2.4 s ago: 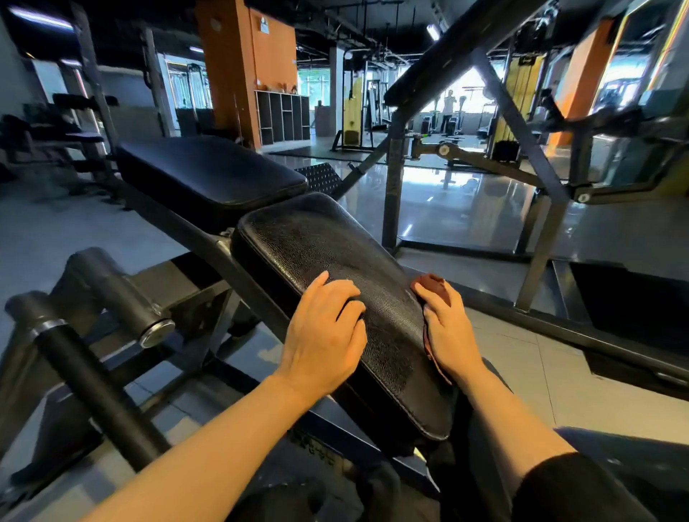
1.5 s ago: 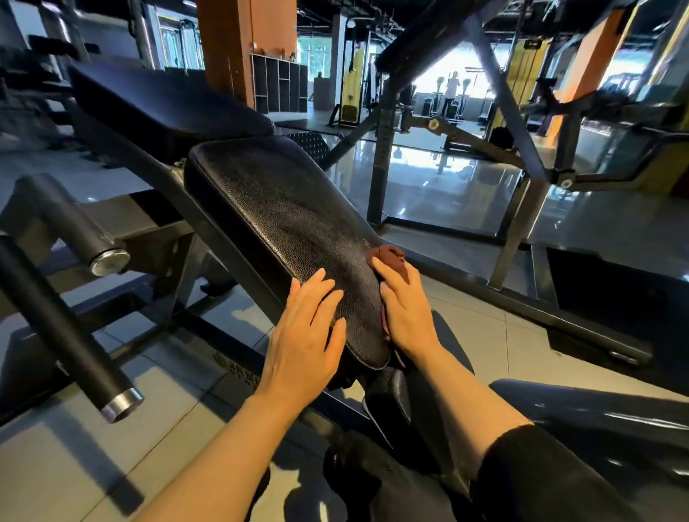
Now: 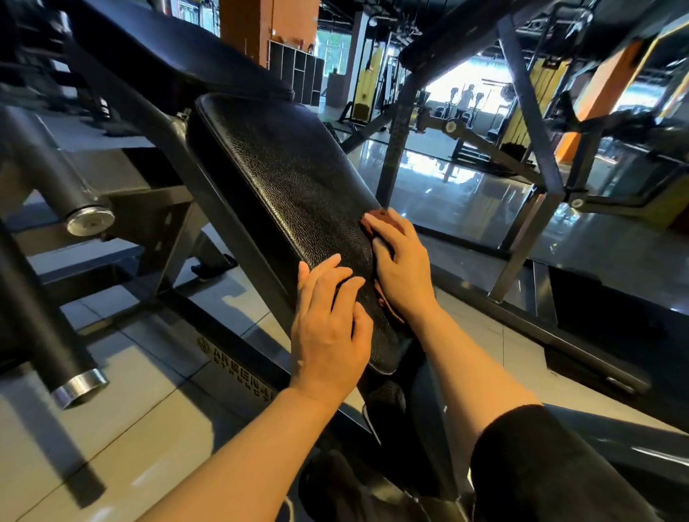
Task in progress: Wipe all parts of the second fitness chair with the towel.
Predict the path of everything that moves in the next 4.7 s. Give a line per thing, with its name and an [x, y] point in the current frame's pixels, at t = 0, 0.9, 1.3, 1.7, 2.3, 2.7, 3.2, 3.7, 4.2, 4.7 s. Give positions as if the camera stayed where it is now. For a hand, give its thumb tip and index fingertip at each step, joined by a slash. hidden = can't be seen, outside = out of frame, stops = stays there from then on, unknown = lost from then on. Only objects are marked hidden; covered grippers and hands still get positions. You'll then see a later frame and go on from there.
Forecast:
reddish-brown towel: [380, 222] [371, 241] [342, 234] [344, 232] [321, 209] [392, 224] [400, 244] [417, 255] [383, 290] [368, 279]
left hand: [352, 298]/[359, 280] [327, 289]/[325, 261] [322, 284]/[303, 245] [305, 282]/[280, 235] [309, 284]/[285, 232] [330, 284]/[320, 238] [336, 318]/[330, 272] [351, 346]/[353, 297] [363, 354]/[366, 299] [355, 348]/[356, 297]
right hand: [374, 239]/[362, 216] [373, 272]/[353, 238] [342, 264]/[319, 230] [346, 263]/[324, 228] [317, 244]/[304, 204] [380, 236]/[378, 210] [387, 259]/[387, 227] [406, 295]/[431, 238] [380, 330]/[359, 287] [386, 312]/[377, 259]

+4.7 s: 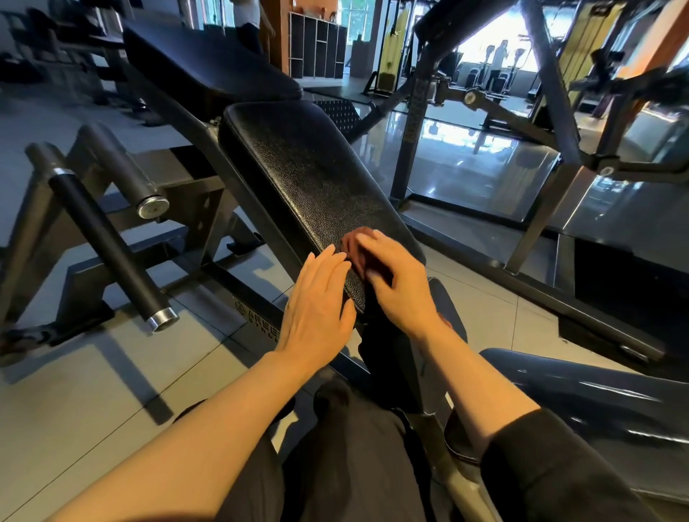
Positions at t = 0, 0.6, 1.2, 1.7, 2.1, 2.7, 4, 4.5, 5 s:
reddish-brown towel: [358, 246] [367, 212] [293, 148] [368, 244] [341, 210] [328, 170] [386, 225] [334, 214] [316, 171]
left hand: [347, 297]/[347, 260] [332, 275]/[328, 237] [293, 235]/[279, 191] [337, 293]/[323, 249] [321, 271]/[308, 226] [291, 231]/[276, 189] [338, 280]/[327, 236] [323, 270]/[312, 224] [289, 234]/[276, 193]
right hand: [373, 272]/[365, 230] [358, 244]/[355, 212] [290, 183]/[282, 146] [366, 277]/[355, 246] [349, 242]/[341, 207] [328, 197]/[327, 161] [389, 257]/[394, 216] [334, 253]/[318, 220] [317, 197]/[315, 156]

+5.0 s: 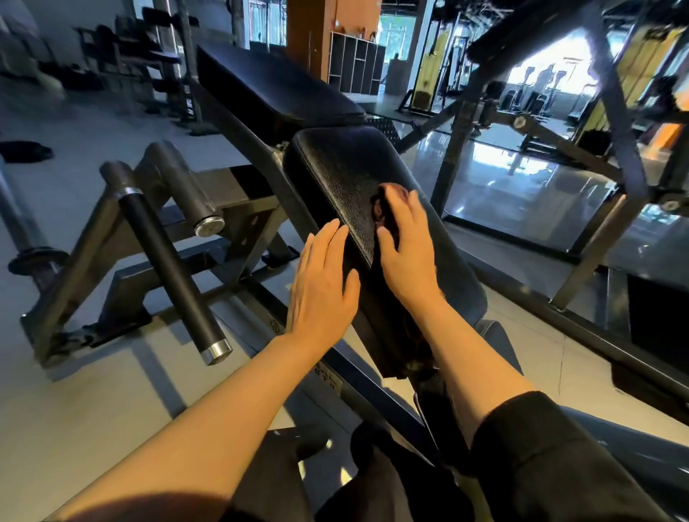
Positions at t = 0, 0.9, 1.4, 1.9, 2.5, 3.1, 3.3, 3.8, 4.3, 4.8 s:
reddish-brown towel: [383, 203] [395, 245] [356, 180] [442, 253] [430, 287] [345, 160] [342, 163] [416, 239] [454, 300] [405, 261]
left hand: [350, 269]/[341, 225] [378, 291]/[372, 252] [358, 262]/[347, 217] [392, 312]/[383, 269] [398, 352]/[388, 294] [330, 235]/[327, 181] [328, 235]/[328, 183] [382, 301]/[378, 257] [384, 350]/[379, 301] [364, 289]/[356, 235]
right hand: [381, 230]/[383, 188] [400, 281]/[385, 254] [354, 211]/[346, 183] [440, 275]/[432, 252] [423, 318]/[416, 286] [336, 188]/[335, 160] [339, 190]/[336, 163] [408, 258]/[411, 234] [454, 328]/[449, 295] [418, 297]/[405, 244]

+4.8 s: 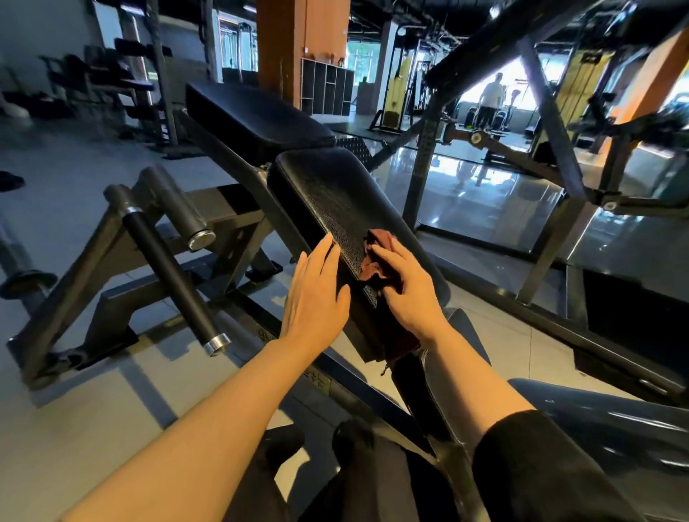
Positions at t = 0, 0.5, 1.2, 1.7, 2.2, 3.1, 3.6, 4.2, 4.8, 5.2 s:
reddish-brown towel: [377, 258] [325, 197] [343, 214] [412, 298] [391, 252] [356, 202] [409, 256] [427, 229] [363, 195] [389, 211]
left hand: [343, 282]/[334, 237] [316, 242]/[305, 196] [334, 252]/[330, 218] [370, 304]/[364, 265] [362, 288]/[357, 249] [346, 262]/[342, 223] [373, 302]/[370, 266] [360, 295]/[356, 258] [346, 260]/[341, 225] [341, 252]/[336, 218]
right hand: [390, 288]/[376, 243] [327, 209]/[332, 186] [355, 225]/[346, 204] [428, 307]/[417, 283] [388, 274]/[380, 249] [352, 224]/[346, 205] [408, 280]/[399, 257] [417, 258]/[412, 228] [366, 223]/[360, 195] [388, 225]/[382, 211]

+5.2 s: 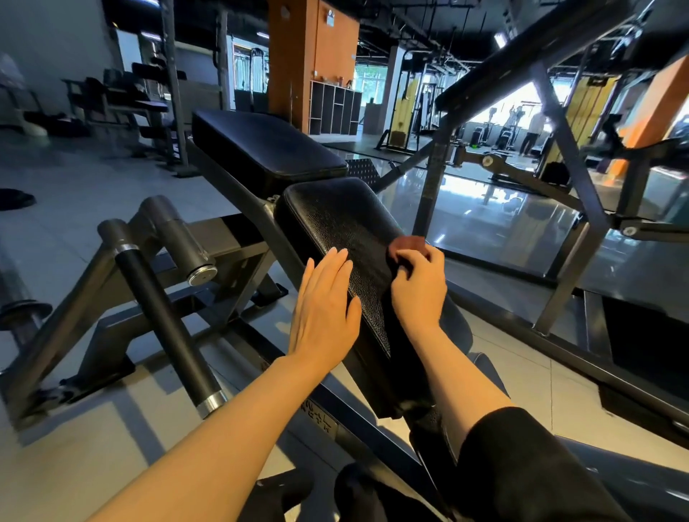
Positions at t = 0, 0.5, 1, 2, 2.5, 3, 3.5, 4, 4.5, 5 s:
reddish-brown towel: [406, 249] [420, 269] [432, 315] [487, 384] [481, 401] [485, 397] [492, 393] [483, 369] [505, 396] [487, 378]
left hand: [353, 295]/[349, 258] [374, 317]/[371, 283] [393, 370]/[392, 333] [434, 452]/[445, 410] [436, 446]/[445, 412] [433, 448]/[441, 413] [451, 455]/[446, 414] [448, 455]/[441, 408] stops
right hand: [405, 264]/[398, 248] [409, 292]/[407, 269] [433, 349]/[420, 321] [477, 404]/[477, 373] [468, 426]/[470, 391] [483, 433]/[476, 397] [486, 420]/[479, 389] [483, 398]/[475, 370] [494, 409]/[489, 387] [480, 398]/[476, 372]

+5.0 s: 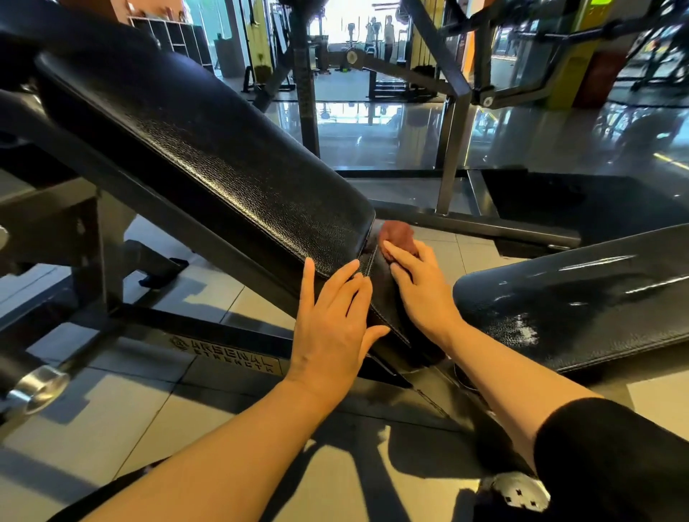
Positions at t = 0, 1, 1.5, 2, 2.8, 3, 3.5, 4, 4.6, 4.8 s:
reddish-brown towel: [395, 238] [417, 263] [395, 262] [423, 280] [388, 235] [413, 245] [398, 242] [406, 238] [395, 228] [429, 258]
left hand: [379, 326]/[358, 282] [379, 331]/[357, 284] [380, 333]/[359, 282] [375, 337]/[357, 285] [395, 323]/[373, 281] [397, 324]/[374, 281] [394, 321]/[371, 280] [407, 298]/[389, 275] [399, 300]/[389, 279] [401, 311]/[385, 276]
right hand: [394, 259]/[384, 238] [414, 281]/[423, 236] [392, 283]/[381, 263] [423, 278]/[411, 264] [392, 259]/[380, 240] [410, 260]/[399, 245] [402, 262]/[390, 245] [403, 252]/[392, 239] [396, 249]/[384, 231] [427, 268]/[415, 261]

